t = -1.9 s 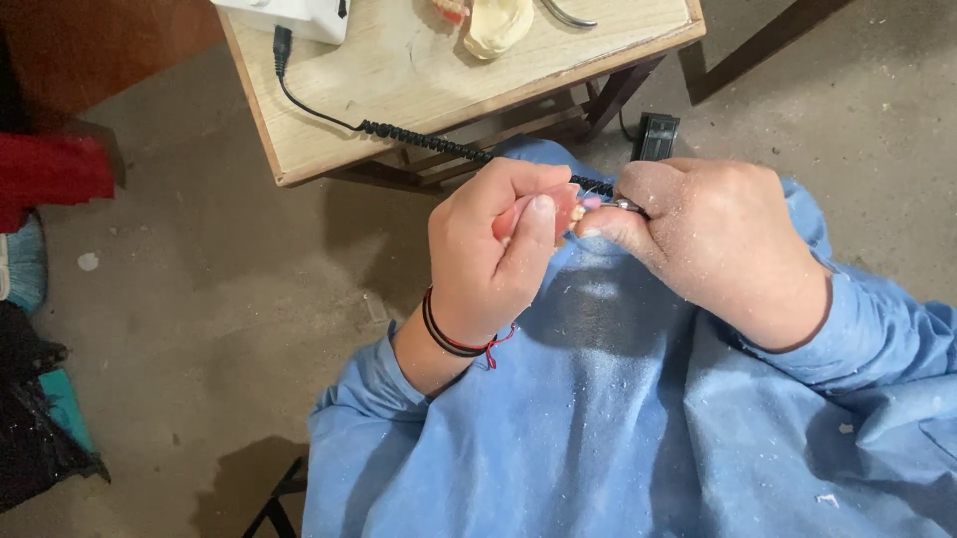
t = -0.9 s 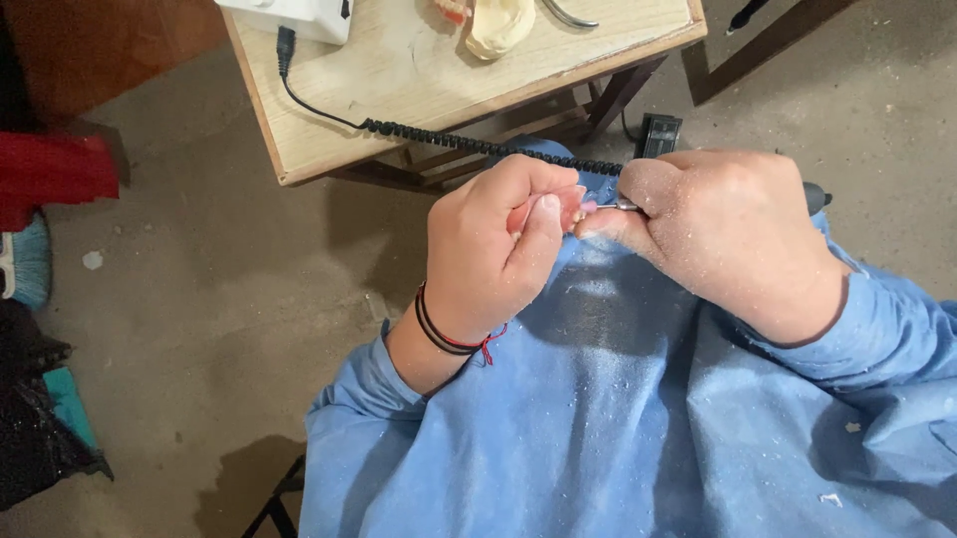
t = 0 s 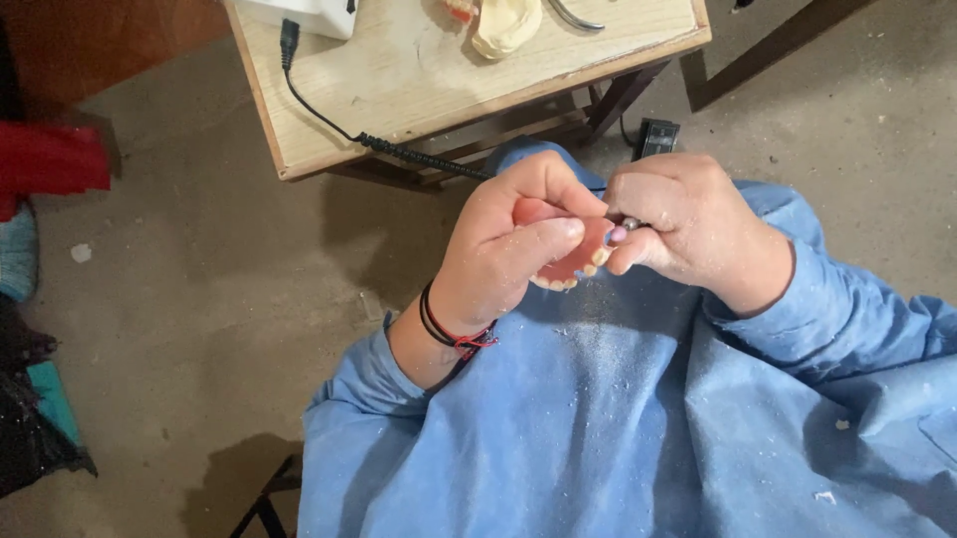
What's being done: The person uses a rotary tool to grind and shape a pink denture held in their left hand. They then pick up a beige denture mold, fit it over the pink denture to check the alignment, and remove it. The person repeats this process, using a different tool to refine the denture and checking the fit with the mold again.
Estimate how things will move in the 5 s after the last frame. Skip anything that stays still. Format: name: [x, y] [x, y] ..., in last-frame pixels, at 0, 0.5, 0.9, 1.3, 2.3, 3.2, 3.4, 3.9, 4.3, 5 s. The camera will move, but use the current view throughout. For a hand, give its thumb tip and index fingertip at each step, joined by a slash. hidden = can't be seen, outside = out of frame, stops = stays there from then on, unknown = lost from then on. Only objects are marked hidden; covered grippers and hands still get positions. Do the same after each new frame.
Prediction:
pink partial denture with wire clasps: [577, 251] [582, 260] [589, 262] [590, 266] [612, 204] [609, 212] [609, 214] [607, 220] [608, 224] [612, 228]
black corded rotary handpiece: [634, 221] [634, 234] [639, 234] [635, 242] [704, 190] [669, 207] [664, 208] [657, 220] [654, 227] [660, 235]
left hand: [574, 227]/[588, 220] [581, 241]/[598, 234] [587, 243]/[603, 237] [591, 248]/[606, 251] [616, 195]/[640, 171] [633, 262]/[626, 152] [636, 264]/[627, 156] [633, 271]/[627, 166] [627, 272]/[630, 174] [628, 282]/[642, 180]
right hand: [622, 265]/[627, 225] [621, 281]/[646, 227] [633, 276]/[639, 231] [630, 286]/[628, 236] [647, 211]/[655, 210] [646, 240]/[668, 212] [650, 242]/[667, 216] [644, 251]/[655, 226] [635, 256]/[660, 219] [638, 264]/[656, 224]

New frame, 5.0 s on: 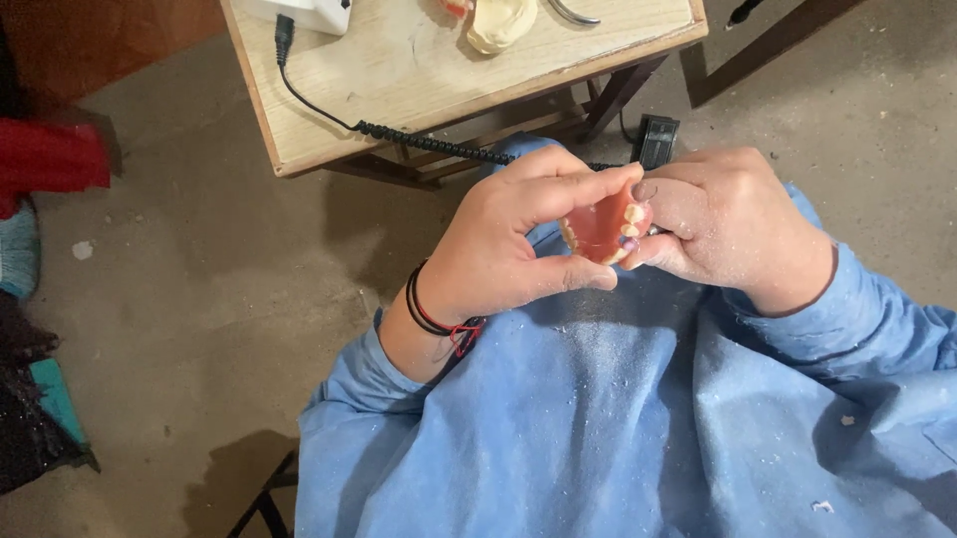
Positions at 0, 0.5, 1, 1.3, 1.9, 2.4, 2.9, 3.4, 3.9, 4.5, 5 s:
pink partial denture with wire clasps: [603, 224] [592, 198] [588, 195] [587, 194] [585, 188] [588, 188] [585, 186] [580, 182] stops
black corded rotary handpiece: [652, 232] [653, 224] [723, 212] [729, 203] [738, 207] [740, 198] [740, 199] [735, 206] [734, 199] [737, 202] [731, 193]
left hand: [619, 279]/[632, 176] [608, 238]/[599, 159] [573, 208]/[592, 210] [567, 199]/[596, 203] [585, 195]/[603, 192] [592, 199]/[606, 196] [588, 196]/[601, 193] [600, 200]/[597, 188] [589, 191]/[597, 194] [594, 188]/[601, 188] [586, 190]/[588, 191]
right hand: [629, 261]/[649, 221] [616, 261]/[652, 230] [587, 238]/[690, 229] [581, 236]/[695, 229] [578, 224]/[690, 229] [578, 209]/[688, 220] [575, 210]/[691, 224] [578, 219]/[682, 226] [570, 209]/[688, 217] [580, 214]/[686, 220] [576, 205]/[689, 213]

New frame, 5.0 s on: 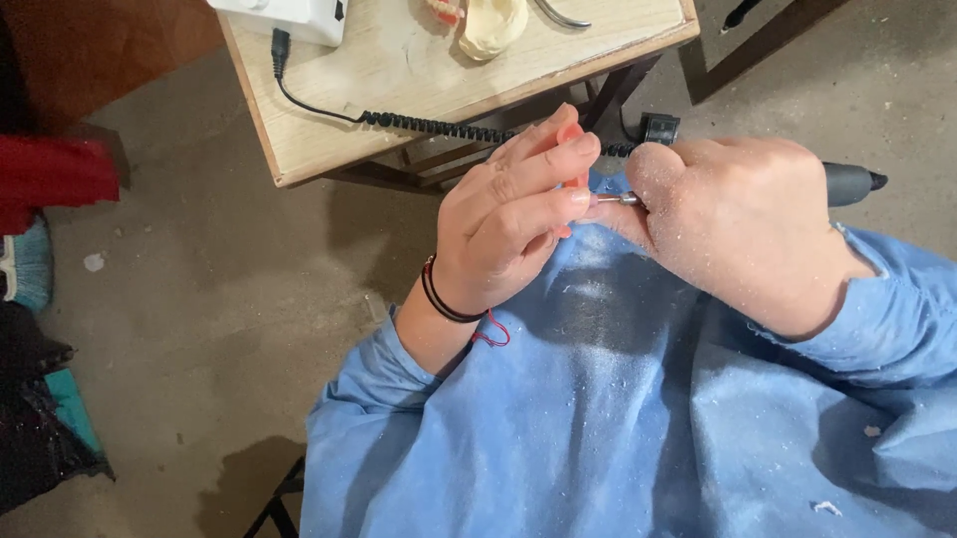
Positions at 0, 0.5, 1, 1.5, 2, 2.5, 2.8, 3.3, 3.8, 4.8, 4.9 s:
pink partial denture with wire clasps: [571, 181] [570, 178] [561, 180] [568, 178] [569, 179] [570, 179] [570, 178] [571, 179] [555, 172] [579, 216] [580, 217]
black corded rotary handpiece: [727, 190] [724, 197] [719, 195] [740, 180] [749, 179] [755, 178] [755, 181] [756, 180] [691, 138] [679, 220] [680, 221]
left hand: [579, 192]/[580, 193] [571, 190]/[571, 195] [572, 186]/[559, 190] [581, 177]/[584, 187] [569, 186]/[590, 181] [562, 184]/[597, 181] [566, 188]/[597, 183] [563, 182]/[598, 183] [578, 214]/[543, 161] [587, 218]/[590, 193] [564, 217]/[583, 209]
right hand: [572, 206]/[685, 211] [576, 211]/[673, 218] [580, 220]/[678, 216] [575, 208]/[693, 200] [570, 210]/[694, 201] [574, 197]/[689, 199] [574, 201]/[686, 206] [576, 193]/[688, 205] [636, 152]/[715, 131] [597, 251]/[608, 209] [602, 258]/[610, 210]

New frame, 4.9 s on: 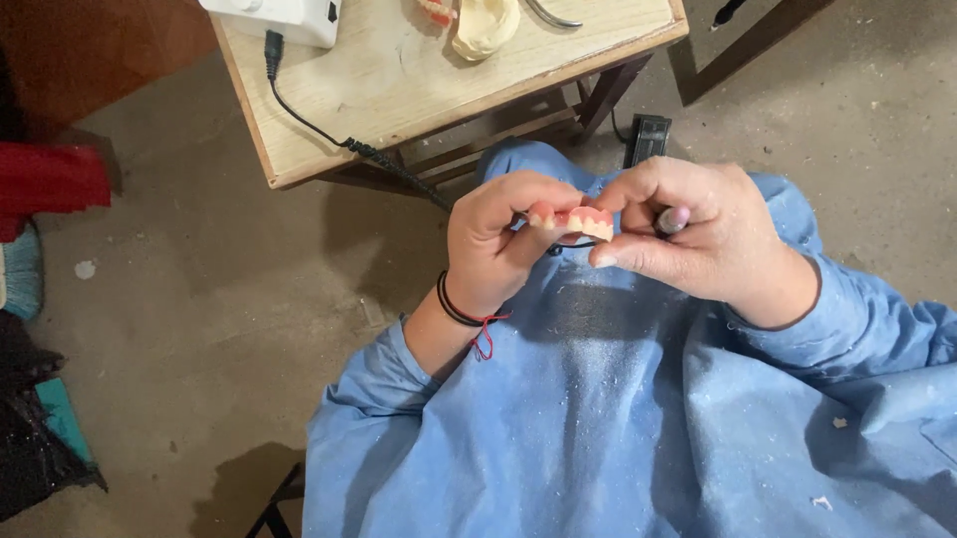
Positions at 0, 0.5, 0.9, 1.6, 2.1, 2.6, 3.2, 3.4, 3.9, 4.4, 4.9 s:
pink partial denture with wire clasps: [573, 218] [577, 216] [578, 223] [577, 255] [581, 252] [574, 219] [444, 114] [401, 87] [401, 87] [401, 87] [418, 93]
black corded rotary handpiece: [671, 221] [670, 215] [667, 236] [639, 237] [633, 234] [666, 212] [682, 205] [652, 217] [581, 162] [390, 47] [444, 68]
left hand: [556, 218]/[575, 210] [575, 213]/[554, 215] [577, 217]/[578, 211] [569, 245]/[609, 210] [572, 239]/[612, 213] [559, 217]/[575, 168] [417, 113]/[429, 82] [379, 90]/[384, 56] outside [384, 67]/[362, 41] [418, 94]/[413, 74]
right hand: [595, 258]/[602, 211] [595, 244]/[593, 191] [592, 274]/[608, 231] [598, 279]/[613, 236] [603, 275]/[616, 238] [609, 222]/[603, 222] [641, 149]/[628, 143] [624, 174]/[631, 177] [571, 191]/[591, 180] [415, 70]/[433, 66] [415, 99]/[418, 67]

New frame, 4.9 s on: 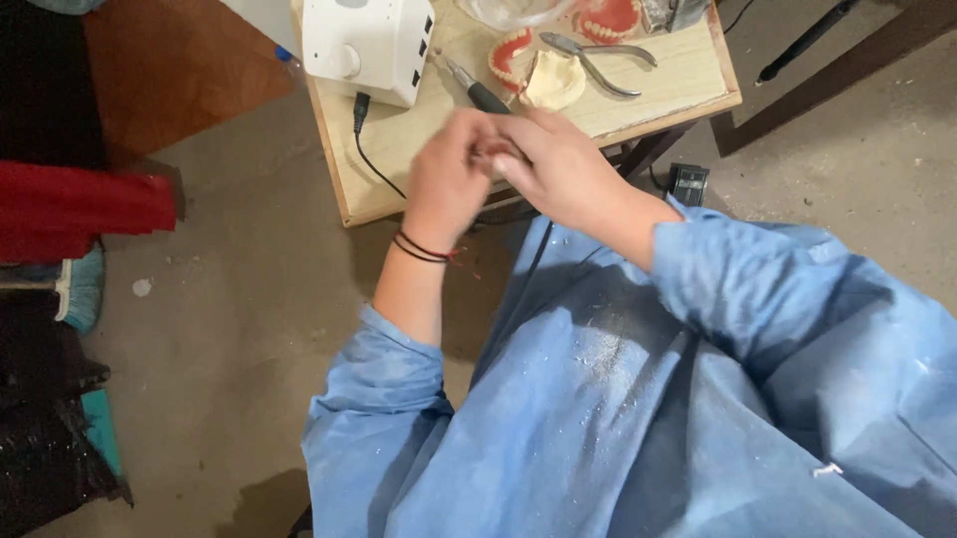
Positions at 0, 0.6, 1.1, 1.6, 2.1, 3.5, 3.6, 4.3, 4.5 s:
pink partial denture with wire clasps: [492, 152] [741, 168] [785, 212] [741, 269] [757, 296] [779, 360] [777, 356] [766, 380] [760, 355]
beige denture mold: [555, 81] [563, 90] [646, 156] [730, 278] [750, 292] [775, 341] [771, 342] [764, 370] [757, 344]
left hand: [491, 152]/[489, 136] [557, 130]/[570, 64] [653, 138]/[634, 108] [699, 311]/[745, 230] [757, 332]/[748, 247] [767, 379]/[764, 327] [769, 370]/[758, 325] [772, 410]/[767, 348] [768, 383]/[763, 317]
right hand: [492, 158]/[495, 130] [740, 171]/[743, 154] [786, 210]/[811, 191] [750, 262]/[771, 252] [761, 280]/[790, 273] [819, 378]/[817, 320] [815, 391]/[800, 306] [800, 399]/[785, 338] [792, 362]/[781, 310]

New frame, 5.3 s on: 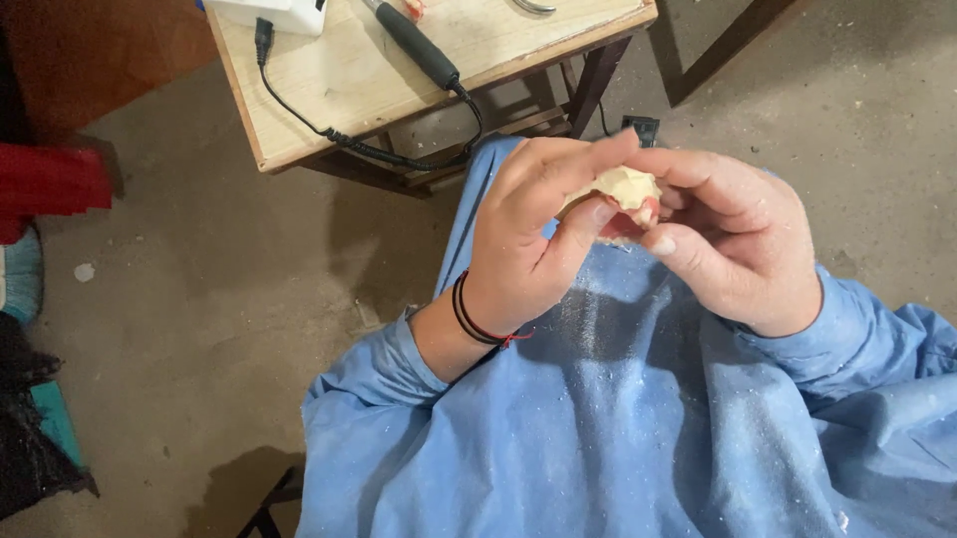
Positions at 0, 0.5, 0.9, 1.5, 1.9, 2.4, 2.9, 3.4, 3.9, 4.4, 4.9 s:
pink partial denture with wire clasps: [628, 220] [625, 211] [617, 199] [639, 195] [644, 213] [626, 216] [629, 243] [633, 283] [635, 280] [638, 274] [646, 245]
beige denture mold: [621, 188] [620, 183] [610, 165] [635, 176] [638, 194] [606, 195] [619, 224] [626, 244] [631, 247] [626, 248] [636, 219]
left hand: [606, 190]/[625, 143] [607, 179]/[622, 150] [607, 173]/[608, 125] [612, 213]/[596, 154] [623, 235]/[600, 182] [611, 204]/[590, 188] [610, 229]/[641, 191] [599, 295]/[617, 245] [604, 273]/[618, 224] [602, 282]/[606, 234] [627, 262]/[623, 200]
right hand: [652, 235]/[631, 164] [649, 215]/[635, 168] [640, 191]/[628, 152] [678, 199]/[677, 153] [677, 206]/[648, 162] [633, 251]/[644, 141] [647, 250]/[653, 192] [651, 305]/[657, 223] [650, 312]/[647, 222] [660, 301]/[639, 223] [666, 279]/[659, 189]

